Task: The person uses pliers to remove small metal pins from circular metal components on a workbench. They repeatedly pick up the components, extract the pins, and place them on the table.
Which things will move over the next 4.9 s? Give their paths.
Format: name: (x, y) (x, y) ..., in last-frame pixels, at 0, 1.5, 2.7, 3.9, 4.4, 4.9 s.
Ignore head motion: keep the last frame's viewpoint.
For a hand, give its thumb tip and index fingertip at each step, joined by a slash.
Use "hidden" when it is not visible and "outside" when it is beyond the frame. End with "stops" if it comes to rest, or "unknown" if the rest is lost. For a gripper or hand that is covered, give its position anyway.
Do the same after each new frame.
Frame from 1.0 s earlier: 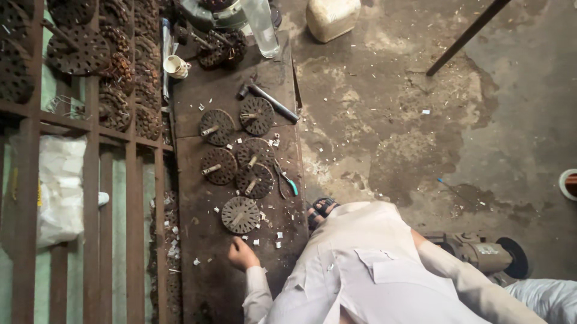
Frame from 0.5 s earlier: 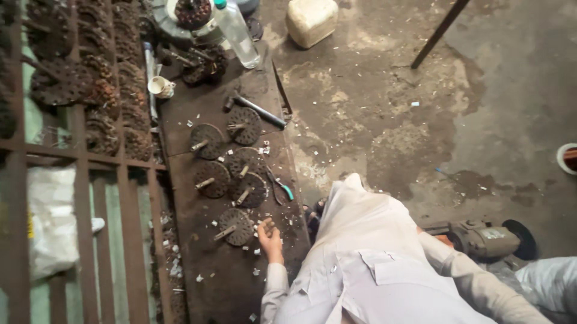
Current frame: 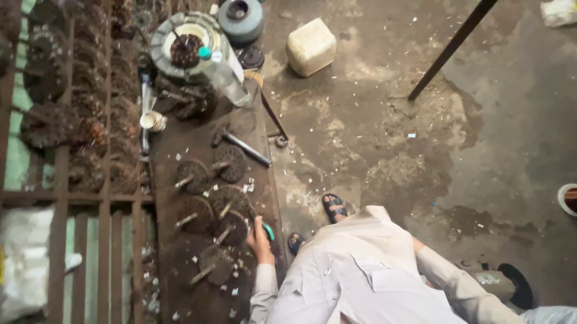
left hand: (256, 212)/(260, 217) (428, 183)/(431, 150) (496, 274)/(478, 282) (407, 250)/(398, 271) (386, 243)/(361, 225) (398, 235)/(371, 224)
right hand: (391, 251)/(388, 249) (440, 177)/(450, 171) (451, 294)/(446, 276) (492, 305)/(495, 311) (479, 304)/(496, 316) (470, 302)/(491, 316)

